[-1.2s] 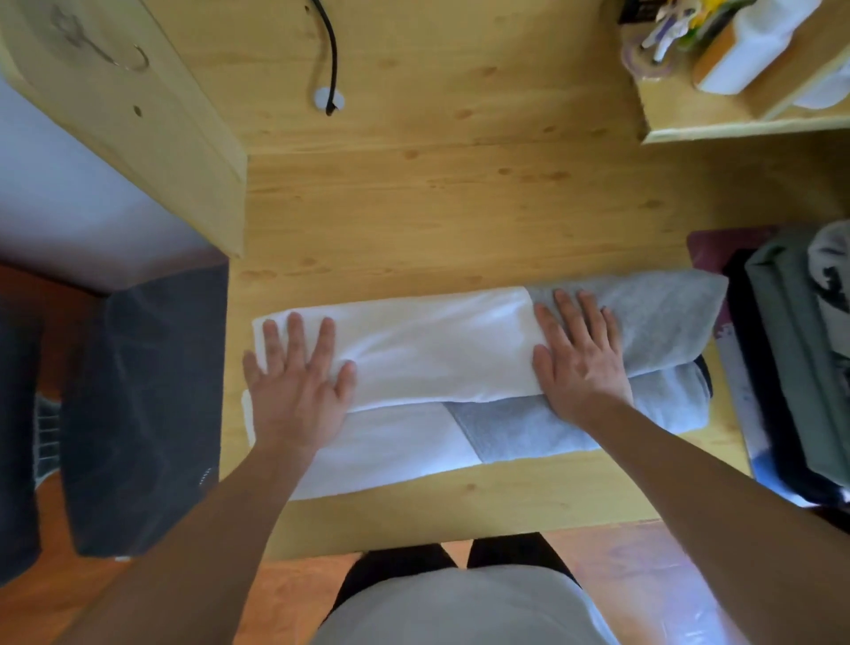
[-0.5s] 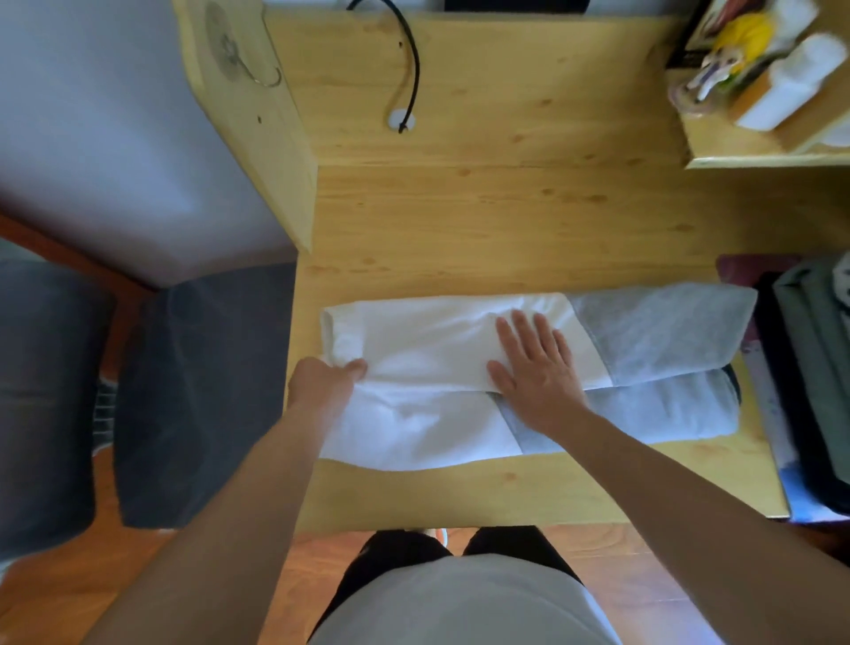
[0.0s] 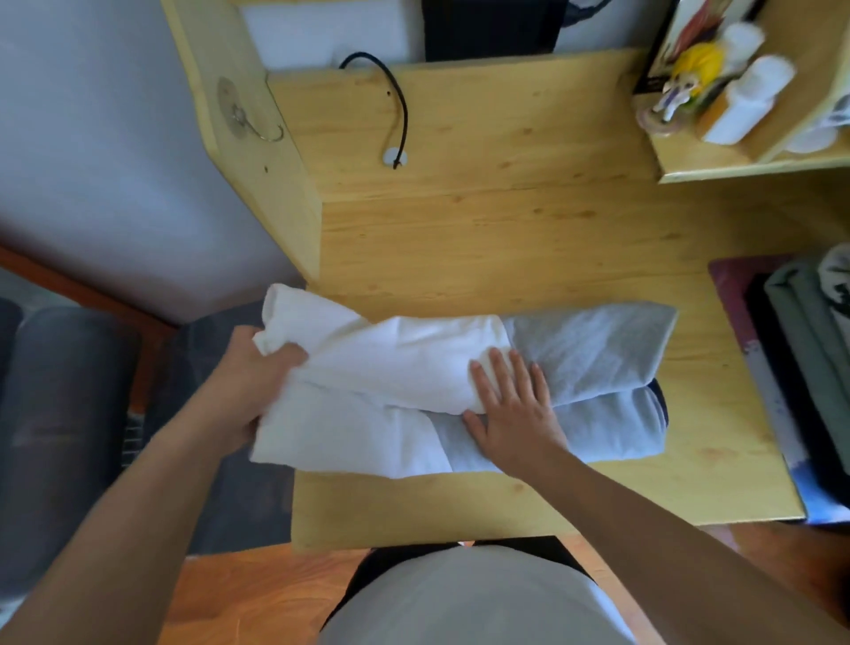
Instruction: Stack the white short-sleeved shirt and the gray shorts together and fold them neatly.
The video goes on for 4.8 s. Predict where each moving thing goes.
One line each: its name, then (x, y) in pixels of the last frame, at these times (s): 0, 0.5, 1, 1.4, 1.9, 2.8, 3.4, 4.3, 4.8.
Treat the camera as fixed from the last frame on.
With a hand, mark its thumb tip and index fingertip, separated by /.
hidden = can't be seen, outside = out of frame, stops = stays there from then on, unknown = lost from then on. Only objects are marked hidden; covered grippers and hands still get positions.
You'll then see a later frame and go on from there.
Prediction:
white shirt and gray shorts bundle: (458, 388) (554, 360) (577, 375) (599, 395) (600, 399) (597, 405) (585, 372) (568, 393) (567, 407)
left hand: (310, 348)/(281, 341) (653, 353)/(642, 324) (520, 431)/(469, 388) (506, 432)/(513, 367) (521, 426)/(535, 403) (570, 451)/(567, 467) (587, 410)/(589, 363) (573, 396)/(563, 355) (541, 426)/(496, 431)
right hand: (468, 409)/(482, 363) (588, 313)/(572, 316) (638, 345)/(649, 345) (685, 380)/(681, 398) (691, 407)/(679, 431) (646, 365)/(645, 353) (657, 431)/(654, 401) (618, 406)/(630, 371) (626, 439)/(645, 444)

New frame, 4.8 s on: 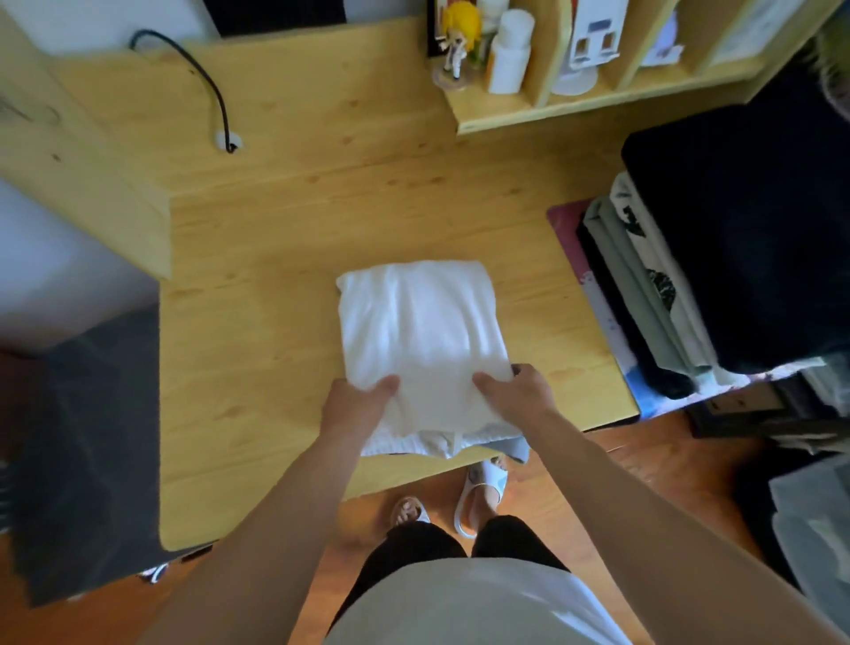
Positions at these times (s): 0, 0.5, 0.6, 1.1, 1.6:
white shirt and gray shorts bundle: (425, 356) (492, 349) (615, 256) outside outside
left hand: (399, 376)/(366, 392) (444, 340)/(444, 325) (566, 262)/(546, 238) outside/(769, 249) outside
right hand: (477, 374)/(503, 378) (584, 307)/(585, 321) (766, 204)/(729, 222) outside outside

